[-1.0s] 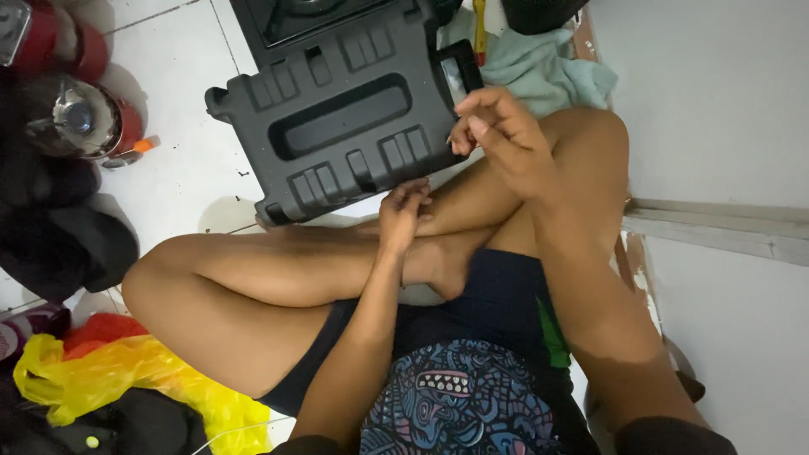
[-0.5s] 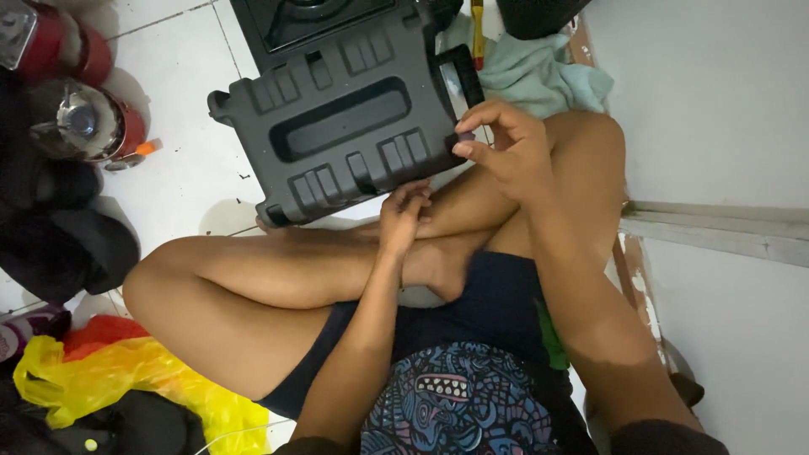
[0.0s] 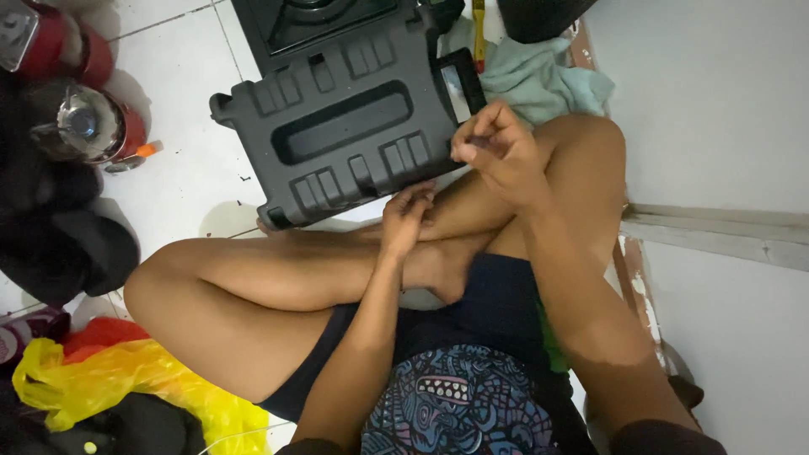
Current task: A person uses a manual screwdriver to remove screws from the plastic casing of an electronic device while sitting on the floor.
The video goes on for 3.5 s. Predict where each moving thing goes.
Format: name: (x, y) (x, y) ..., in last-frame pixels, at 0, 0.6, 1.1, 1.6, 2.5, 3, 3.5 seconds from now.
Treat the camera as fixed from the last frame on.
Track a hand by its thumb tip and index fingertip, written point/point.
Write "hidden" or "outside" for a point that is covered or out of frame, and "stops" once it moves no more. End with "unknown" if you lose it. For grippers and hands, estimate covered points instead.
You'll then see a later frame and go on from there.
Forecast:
red-handled screwdriver: (477, 144) (480, 156) (469, 161) (459, 171) (470, 163) (490, 156) (530, 160)
left hand: (427, 200)/(432, 187) (470, 202)/(453, 177) (474, 202)/(453, 173) (474, 202)/(458, 176) (470, 202)/(452, 174) (466, 207)/(449, 178) (454, 212)/(450, 177)
right hand: (462, 146)/(481, 135) (492, 125)/(472, 133) (475, 142)/(473, 149) (467, 135)/(468, 134) (482, 130)/(468, 130) (514, 124)/(499, 121) (601, 117)/(580, 110)

